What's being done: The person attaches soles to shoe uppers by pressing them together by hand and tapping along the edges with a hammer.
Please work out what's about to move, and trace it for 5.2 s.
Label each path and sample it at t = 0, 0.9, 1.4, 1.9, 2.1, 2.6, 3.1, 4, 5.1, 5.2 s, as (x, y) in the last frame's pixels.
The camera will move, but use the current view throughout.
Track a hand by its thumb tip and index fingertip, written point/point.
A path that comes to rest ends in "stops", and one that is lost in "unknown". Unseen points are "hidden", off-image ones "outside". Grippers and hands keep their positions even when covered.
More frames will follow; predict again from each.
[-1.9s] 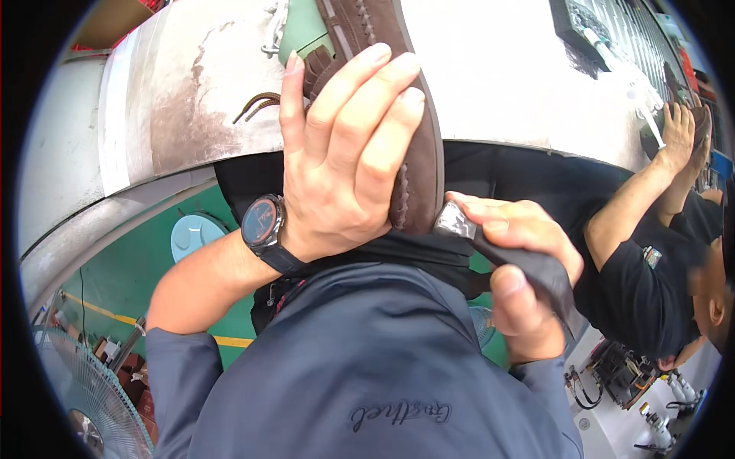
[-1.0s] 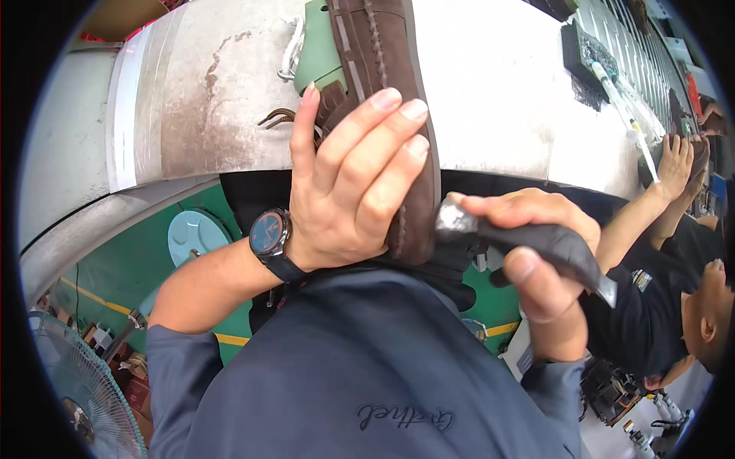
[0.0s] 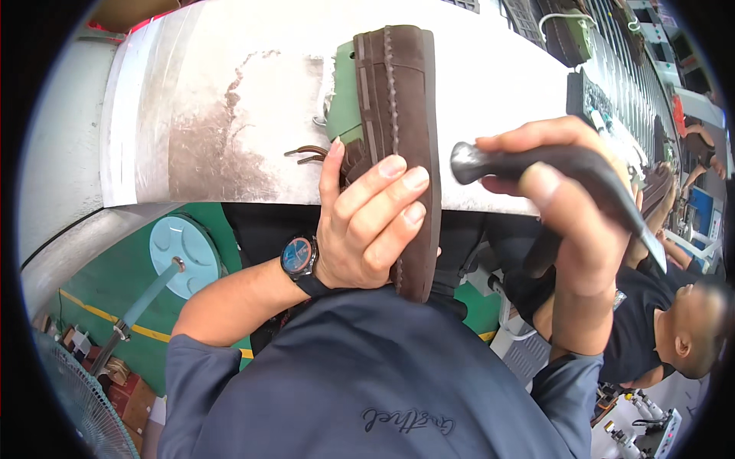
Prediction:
brown moccasin shoe with sole on a green last: (393, 149) (412, 137) (390, 137) (284, 149) (302, 85) outside stops
black cobbler's hammer: (568, 178) (552, 90) (535, 30) (506, 82) stops
dark brown rubber sole: hidden (524, 6) (524, 6) (524, 6) (524, 6) (524, 6) (518, 8) outside (427, 138) (426, 135)
brown moccasin upper on a green last: hidden hidden hidden outside outside outside outside outside (181, 113) (147, 102)
left hand: (421, 224)/(417, 207) (436, 238)/(429, 236) (422, 224)/(418, 222) (149, 273)/(168, 150) (156, 150)/(157, 62) (288, 135)/(272, 85) (286, 137)/(273, 100) (266, 160)/(254, 134) (243, 173)/outside (181, 175)/outside
right hand: (515, 188)/(492, 153) (488, 83)/(478, 70) (469, 9)/(461, 12) (481, 79)/(434, 68) (502, 60)/(421, 48) outside (510, 3)/(539, 0) outside (410, 140)/(393, 104) (412, 140)/(398, 106)

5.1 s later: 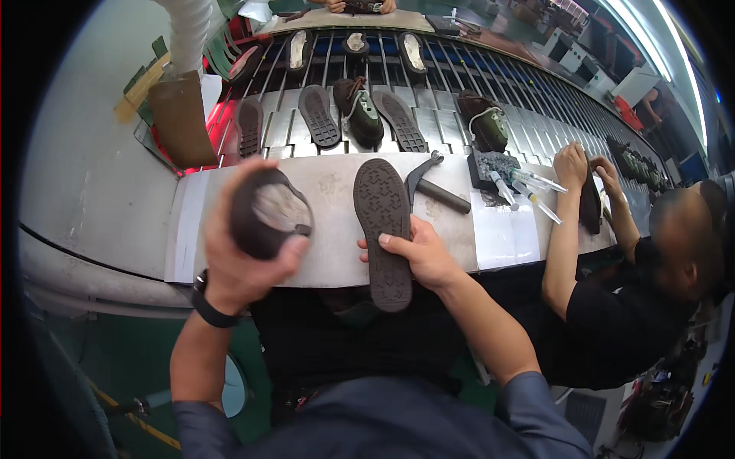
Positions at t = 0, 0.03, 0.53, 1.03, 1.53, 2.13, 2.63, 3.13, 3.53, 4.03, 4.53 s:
dark brown rubber sole: (385, 233) (385, 233) (392, 227) (305, 230) (283, 228) (277, 227) (272, 232) (326, 184) (321, 188) (316, 180) (226, 257)
brown moccasin upper on a green last: (271, 213) (261, 204) (288, 210) (246, 182) (228, 192) (224, 190) (225, 199) (282, 204) (278, 213) (266, 207) (210, 218)
left hand: (296, 240)/(275, 169) (279, 226)/(257, 152) (260, 151)/(275, 111) (232, 163)/(287, 137) (277, 239)/(290, 148) (273, 241)/(286, 153) (239, 173)/(285, 155) (263, 95)/(311, 98) (278, 102)/(306, 94) (287, 148)/(294, 90) (169, 239)/(211, 189)
right hand: (377, 237)/(366, 222) (380, 239)/(370, 223) (396, 231)/(382, 215) (308, 256)/(296, 242) (306, 261)/(291, 243) (299, 259)/(286, 242) (296, 260)/(284, 249) (341, 166)/(316, 174) (336, 162)/(316, 166) (333, 159)/(314, 162) (266, 270)/(277, 272)

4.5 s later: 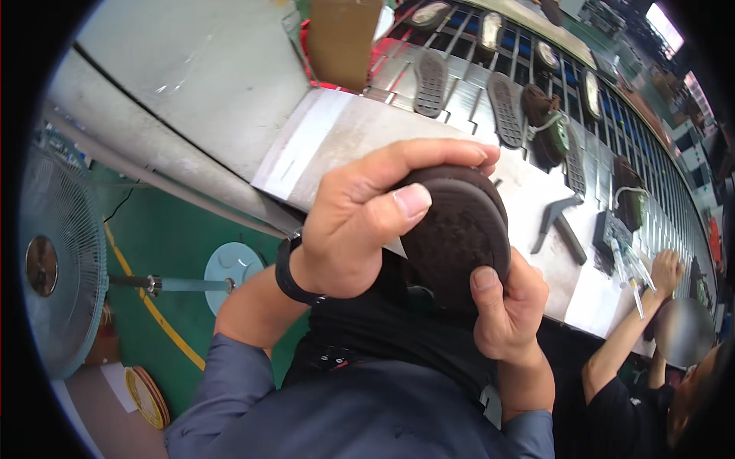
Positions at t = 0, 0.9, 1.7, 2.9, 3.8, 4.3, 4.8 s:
dark brown rubber sole: (457, 239) (401, 255) (371, 244) (493, 215) (442, 257) (437, 251) (434, 250)
brown moccasin upper on a green last: (459, 184) (417, 209) (395, 197) (477, 231) (413, 236) stops
left hand: (429, 195)/(472, 150) (379, 180)/(399, 176) (381, 197)/(362, 168) (450, 287)/(461, 201) (424, 315)/(425, 185) (435, 313)/(427, 191) (434, 314)/(422, 191)
right hand: (472, 263)/(468, 265) (414, 270)/(423, 273) (406, 253)/(415, 260) (530, 225)/(496, 221) (431, 290)/(434, 248) (423, 288)/(442, 253) (422, 289)/(437, 253)

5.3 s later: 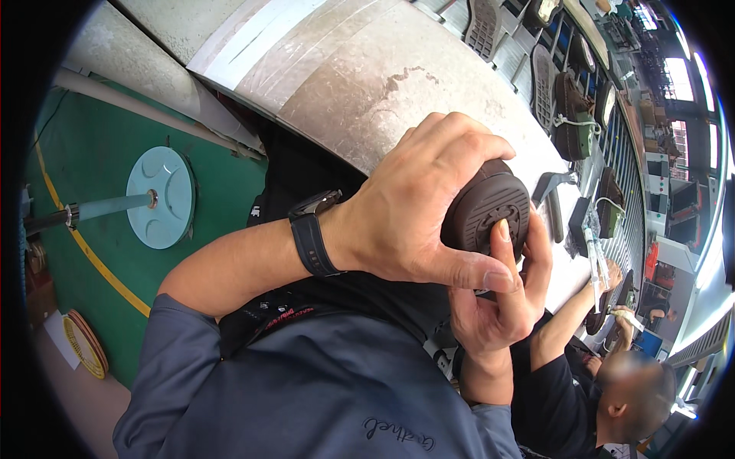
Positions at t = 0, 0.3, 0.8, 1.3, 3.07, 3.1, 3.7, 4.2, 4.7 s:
dark brown rubber sole: (493, 218) (493, 216) (503, 216) (512, 191) (506, 196) (505, 196) (500, 199) (500, 201) (504, 212)
brown moccasin upper on a green last: (462, 195) (462, 195) (463, 212) (475, 194) (471, 187) (470, 188) (468, 193) (469, 194) (476, 204)
left hand: (488, 298)/(505, 147) (492, 295)/(503, 143) (497, 126)/(505, 137) (518, 83)/(477, 127) (552, 87)/(510, 112) (550, 87)/(508, 110) (553, 92)/(509, 112) (555, 98)/(512, 116) (548, 139)/(521, 120)
right hand: (455, 251)/(491, 220) (456, 248)/(490, 216) (471, 247)/(504, 201) (492, 211)/(512, 152) (517, 150)/(519, 163) (516, 149)/(519, 164) (511, 147)/(516, 172) (504, 167)/(510, 161) (512, 178)/(516, 169)

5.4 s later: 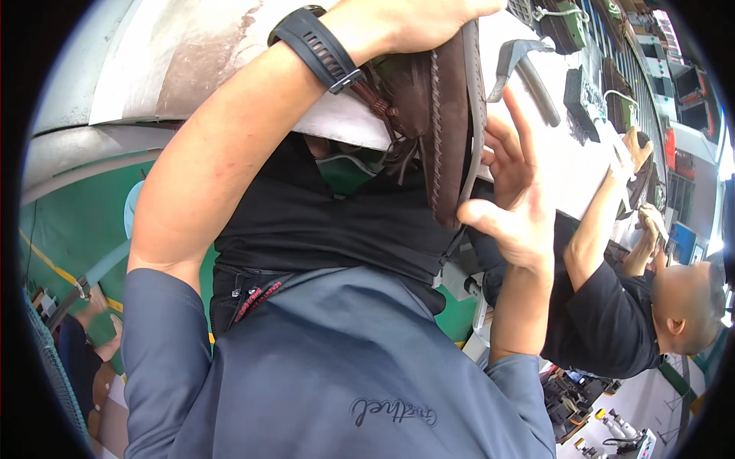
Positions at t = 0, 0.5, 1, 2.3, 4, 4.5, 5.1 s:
dark brown rubber sole: (474, 109) (470, 105) (471, 102) (461, 97) (246, 114) (175, 210) (306, 132)
brown moccasin upper on a green last: (431, 109) (429, 106) (430, 104) (419, 109) outside (147, 140) (295, 84)
left hand: (486, 11)/outside outside (478, 8)/(473, 4) (495, 1)/outside unknown
right hand: (449, 220)/(508, 87) (441, 208)/(490, 82) (441, 192)/(471, 70) (428, 121)/(454, 64) (368, 112)/(432, 41) (201, 204)/(227, 134) (347, 116)/(364, 84)

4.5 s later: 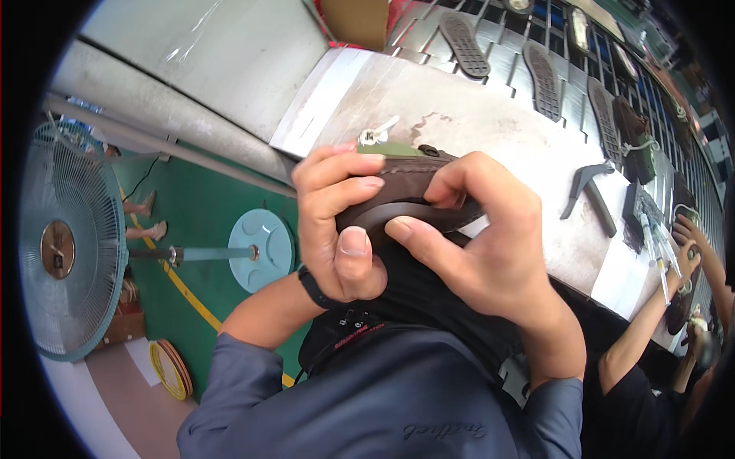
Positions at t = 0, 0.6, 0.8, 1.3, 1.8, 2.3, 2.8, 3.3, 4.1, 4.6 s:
dark brown rubber sole: (402, 219) (451, 217) (453, 218) (468, 211) (469, 208) (475, 210) (488, 210) (518, 199) stops
brown moccasin upper on a green last: (402, 181) (450, 187) (451, 187) (465, 182) (468, 179) (484, 177) (491, 178) (501, 179) stops
left hand: (381, 230)/(385, 178) (430, 221)/(433, 183) (426, 220)/(437, 187) (447, 204)/(436, 187) (457, 201)/(432, 186) (481, 199)/(470, 159) (491, 204)/(492, 150) (483, 216)/(495, 146) (488, 210)/(494, 145) (488, 212)/(494, 144)
right hand: (410, 224)/(441, 197) (474, 215)/(489, 196) (475, 215)/(490, 199) (503, 205)/(515, 190) (495, 203)/(508, 189) (509, 200)/(527, 152) (508, 201)/(526, 142) (543, 201)/(530, 144) (535, 165)/(571, 151) (505, 185)/(576, 149)

